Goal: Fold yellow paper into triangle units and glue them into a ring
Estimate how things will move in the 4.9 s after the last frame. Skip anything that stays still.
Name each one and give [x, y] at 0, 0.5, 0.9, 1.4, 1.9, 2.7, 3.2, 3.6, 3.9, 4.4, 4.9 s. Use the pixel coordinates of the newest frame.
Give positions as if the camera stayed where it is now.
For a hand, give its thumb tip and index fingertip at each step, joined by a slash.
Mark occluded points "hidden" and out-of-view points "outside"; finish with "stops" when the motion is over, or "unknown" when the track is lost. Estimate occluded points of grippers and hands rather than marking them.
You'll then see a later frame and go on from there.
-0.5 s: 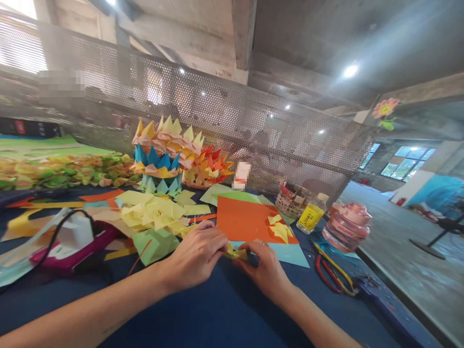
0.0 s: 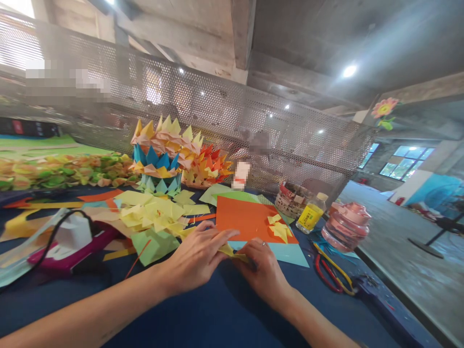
chain of yellow paper triangles: [180, 232] [178, 235] [174, 237] [182, 215] [179, 201] [169, 226] [167, 227] [168, 226] [168, 226] [168, 226] [163, 226]
folded yellow paper triangle: [233, 254] [233, 263] [232, 259] [238, 243] [227, 250] [226, 253] [232, 254] [233, 256] [233, 253] [236, 253] [234, 248]
left hand: [227, 251]/[239, 238] [229, 254]/[225, 264] [229, 255]/[233, 252] [197, 237]/[210, 231] [190, 222]/[197, 228] [219, 258]/[231, 240] [220, 248]/[227, 248] [218, 249]/[224, 252] [218, 249]/[223, 253] [227, 252]/[237, 251] [225, 244]/[227, 253]
right hand: [236, 257]/[236, 261] [232, 262]/[232, 266] [234, 259]/[234, 264] [247, 247]/[246, 251] [238, 250]/[237, 251] [234, 256]/[234, 258] [231, 257]/[234, 261] [229, 264]/[230, 257] [232, 258]/[235, 260] [232, 257]/[236, 261] [239, 254]/[237, 253]

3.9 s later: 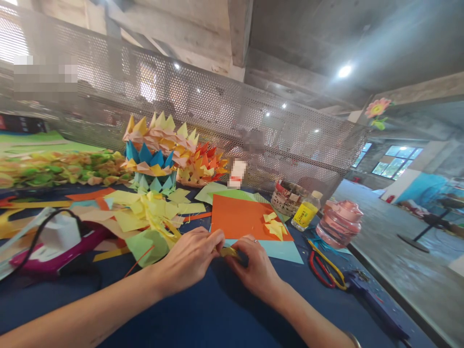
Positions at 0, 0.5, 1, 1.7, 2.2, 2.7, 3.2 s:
chain of yellow paper triangles: [162, 225] [161, 225] [157, 225] [152, 224] [148, 224] stops
dark blue glue gun: [363, 286] [363, 286] [363, 286] [364, 287] [365, 287] [378, 266] [260, 245]
folded yellow paper triangle: [228, 251] [231, 251] [230, 246] [228, 251] [229, 249] [229, 248] [222, 238]
left hand: [213, 248]/[218, 251] [222, 250]/[232, 249] [220, 242]/[222, 251] [218, 245]/[218, 256] [218, 244]/[217, 254] [219, 243]/[218, 254] [212, 234]/[213, 244]
right hand: [228, 256]/[230, 258] [228, 255]/[231, 259] [235, 252]/[232, 251] [323, 270]/[323, 264] [365, 295]/[364, 285] [367, 274]/[366, 280] [259, 257]/[255, 251]

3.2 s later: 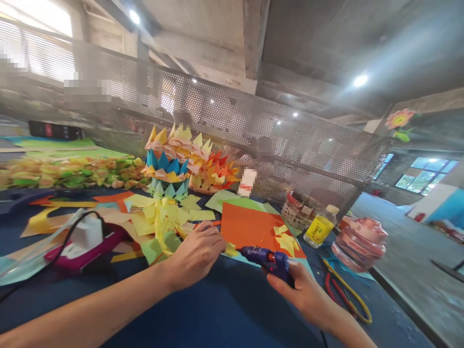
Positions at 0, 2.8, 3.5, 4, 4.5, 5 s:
dark blue glue gun: [272, 262] outside [415, 345] stops
folded yellow paper triangle: [289, 247] [289, 247] [286, 242] [273, 244] [246, 266] [244, 269]
left hand: [222, 245]/[222, 256] [224, 251]/[222, 262] [223, 252]/[222, 263] [222, 253]/[222, 261] [223, 261]/[223, 266] [222, 262]/[222, 269]
right hand: [269, 275]/[265, 267] [414, 324]/[406, 310] [285, 245]/[291, 255] [275, 246]/[277, 249] [254, 265]/[255, 271] [251, 269]/[254, 276]

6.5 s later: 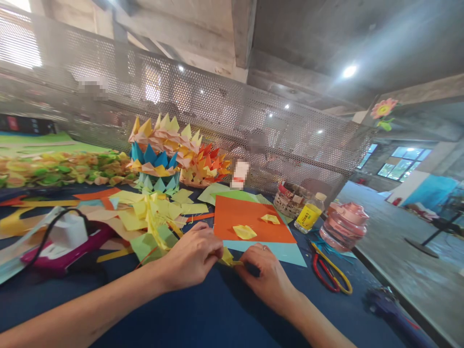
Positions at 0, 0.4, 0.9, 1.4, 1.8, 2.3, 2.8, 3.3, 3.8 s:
chain of yellow paper triangles: [152, 225] [152, 225] [153, 224] [153, 225] [151, 231] [150, 232] [149, 232] [147, 233] [144, 235]
folded yellow paper triangle: [231, 261] [232, 261] [235, 257] [231, 257] [231, 268] [231, 272] [233, 267] [235, 268] [235, 258]
left hand: [215, 252]/[217, 260] [219, 254]/[218, 264] [220, 252]/[221, 263] [220, 250]/[231, 251] [228, 264]/[224, 270] [221, 266]/[217, 276] [223, 264]/[219, 270] [228, 262]/[236, 270] [225, 251]/[226, 260]
right hand: [238, 264]/[242, 271] [235, 265]/[243, 272] [239, 259]/[239, 248] [242, 259]/[237, 263] [235, 266]/[232, 273] [233, 269]/[233, 278] [231, 269]/[238, 274] [231, 268]/[238, 276] [237, 265]/[237, 259]

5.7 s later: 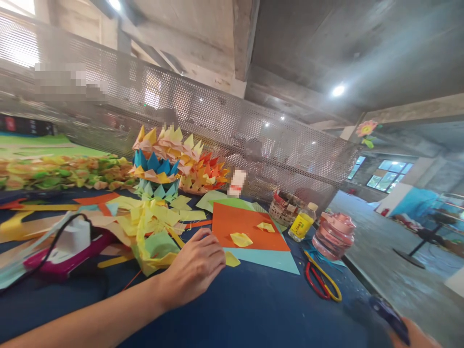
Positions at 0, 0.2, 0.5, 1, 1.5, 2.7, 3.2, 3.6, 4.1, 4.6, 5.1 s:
dark blue glue gun: hidden [384, 292] [298, 253] [261, 261] [258, 265] [266, 267] [295, 280] [322, 292] [361, 309] stops
folded yellow paper triangle: [231, 260] [230, 257] [227, 252] [225, 252] [226, 258] [227, 251] [225, 252] [226, 253] [226, 252] [225, 252] [221, 248]
left hand: [228, 259]/[222, 268] [226, 257]/[222, 264] [223, 253]/[220, 259] [221, 251]/[217, 260] [217, 260]/[216, 268] [220, 250]/[218, 259] [222, 250]/[216, 259] [222, 253]/[216, 261] [221, 252]/[215, 260] [221, 251]/[215, 258] [221, 251]/[213, 257]

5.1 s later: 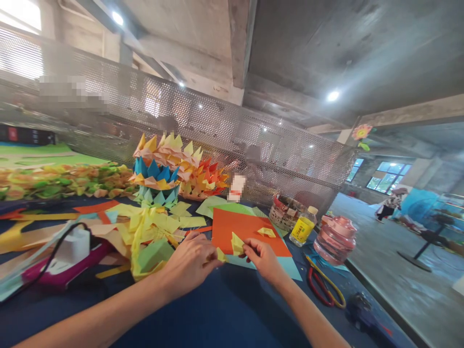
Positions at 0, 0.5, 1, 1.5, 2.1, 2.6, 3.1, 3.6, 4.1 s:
folded yellow paper triangle: [238, 245] [227, 257] [230, 255] [246, 241] [247, 240] [244, 250] [241, 249] [237, 251] [228, 259]
left hand: [221, 259]/[213, 264] [224, 250]/[212, 262] [218, 247]/[213, 260] [216, 250]/[214, 261] [217, 250]/[215, 262] [220, 258]/[215, 261] [220, 258]/[214, 264] stops
right hand: [241, 245]/[237, 250] [232, 255]/[224, 259] [236, 251]/[235, 246] [242, 248]/[246, 239] [249, 241]/[249, 228] [241, 247]/[241, 232] [238, 250]/[236, 254] [237, 254]/[236, 257] [235, 256]/[237, 257]

